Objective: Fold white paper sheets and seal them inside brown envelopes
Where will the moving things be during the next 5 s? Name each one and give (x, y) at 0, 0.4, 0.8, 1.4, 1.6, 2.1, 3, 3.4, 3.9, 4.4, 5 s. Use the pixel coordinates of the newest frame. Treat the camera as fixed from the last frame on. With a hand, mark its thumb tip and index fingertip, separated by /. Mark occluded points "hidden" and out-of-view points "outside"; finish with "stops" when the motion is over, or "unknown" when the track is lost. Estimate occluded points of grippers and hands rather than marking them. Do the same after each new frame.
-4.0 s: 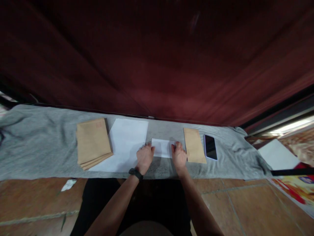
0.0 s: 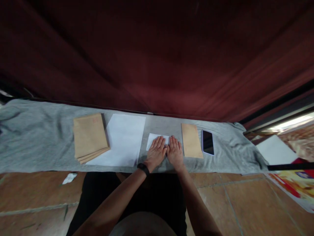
folded white paper sheet: (158, 143) (160, 143) (161, 143) (159, 144) (160, 143) (165, 138) (160, 146) stops
left hand: (165, 149)/(164, 140) (159, 148)/(154, 137) (156, 147)/(152, 137) unknown
right hand: (167, 147)/(170, 138) (167, 146)/(170, 138) (167, 149)/(169, 140) (160, 154)/(162, 144) (160, 154)/(162, 144) (168, 144)/(162, 141) (163, 152)/(162, 143) (167, 151)/(164, 143) (157, 150)/(157, 141) (165, 150)/(167, 140) (158, 155)/(158, 145)

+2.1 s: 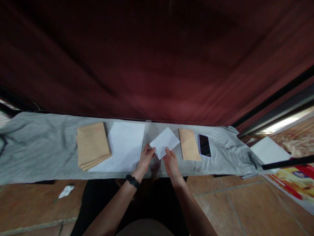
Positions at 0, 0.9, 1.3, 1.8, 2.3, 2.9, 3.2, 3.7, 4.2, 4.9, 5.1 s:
folded white paper sheet: (164, 143) (160, 150) stops
left hand: (155, 148)/(153, 144) (150, 150)/(150, 139) (162, 157)/(160, 147) (157, 156)/(158, 146) (157, 154)/(154, 144) (156, 154)/(154, 144) (155, 154)/(152, 143) (161, 166)/(159, 155) (158, 163)/(154, 152) (154, 156)/(156, 146) (154, 156)/(156, 145)
right hand: (167, 148)/(162, 146) (162, 156)/(162, 148) (167, 155)/(164, 147) (157, 154)/(157, 146) (164, 154)/(167, 145) (158, 159)/(158, 150) (161, 161)/(164, 150) (163, 160)/(165, 150) (163, 161)/(165, 150) (156, 156)/(156, 147) (156, 154)/(157, 146)

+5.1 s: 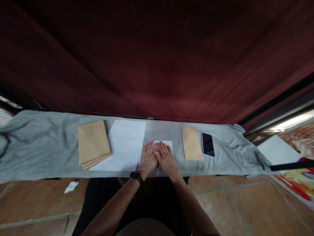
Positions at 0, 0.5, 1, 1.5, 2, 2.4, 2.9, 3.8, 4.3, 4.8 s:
folded white paper sheet: (161, 149) (161, 150) (161, 150) (160, 150) (161, 149) (161, 149) (161, 149) (161, 149) (161, 149) (158, 143)
left hand: (155, 155)/(157, 144) (159, 155)/(157, 144) (158, 155)/(158, 144) (158, 159)/(157, 148) (161, 166)/(159, 154) (156, 166)/(157, 154) (161, 161)/(162, 151) (159, 154)/(155, 144) (162, 159)/(155, 146) (156, 146)/(163, 148)
right hand: (157, 154)/(158, 144) (169, 152)/(170, 143) (160, 162)/(161, 152) (167, 164)/(169, 153) (168, 163)/(169, 152) (159, 164)/(160, 153) (167, 162)/(169, 152) (172, 157)/(173, 149) (172, 151)/(170, 152) (173, 151)/(172, 147)

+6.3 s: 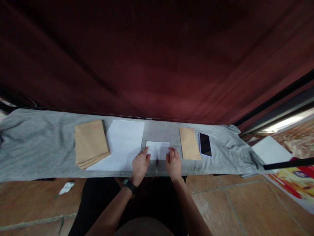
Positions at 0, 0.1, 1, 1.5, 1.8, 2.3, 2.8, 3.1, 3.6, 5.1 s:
left hand: (148, 155)/(147, 148) (148, 155)/(147, 148) (160, 154)/(158, 145) (153, 157)/(156, 145) (154, 156)/(155, 145) (158, 156)/(155, 145) (157, 159)/(158, 150) (161, 167)/(164, 158) (163, 158)/(163, 148) (156, 154)/(155, 144)
right hand: (168, 155)/(168, 148) (164, 157)/(163, 148) (163, 159)/(163, 150) (153, 154)/(154, 145) (157, 154)/(158, 145) (163, 154)/(166, 145) stops

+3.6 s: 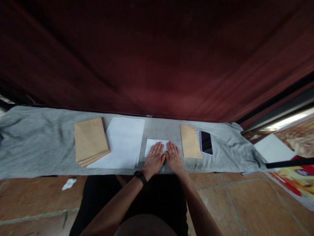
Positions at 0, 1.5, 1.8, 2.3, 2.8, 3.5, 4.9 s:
left hand: (164, 156)/(164, 146) (157, 152)/(155, 142) (157, 155)/(157, 145) (159, 165)/(160, 154) (157, 166)/(158, 155) (163, 161)/(165, 152) (159, 154)/(156, 143)
right hand: (167, 153)/(168, 144) (165, 154)/(167, 145) (166, 155)/(168, 146) (167, 155)/(168, 146) (162, 159)/(162, 150) (166, 163)/(166, 153) (167, 165)/(166, 156)

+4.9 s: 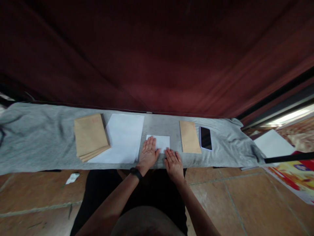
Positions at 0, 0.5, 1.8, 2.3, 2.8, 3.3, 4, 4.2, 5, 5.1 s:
left hand: (159, 150)/(155, 139) (156, 154)/(157, 143) (159, 158)/(158, 147) (162, 162)/(162, 152) (162, 163)/(160, 150) (160, 164)/(156, 150) (159, 150)/(157, 139) (156, 150)/(154, 140) (153, 146)/(148, 137) (151, 142)/(149, 136)
right hand: (166, 160)/(165, 151) (165, 155)/(165, 147) (165, 148)/(167, 140) (161, 151)/(161, 142) (162, 151)/(164, 141) (167, 151)/(169, 142) (168, 151)/(170, 142) unknown

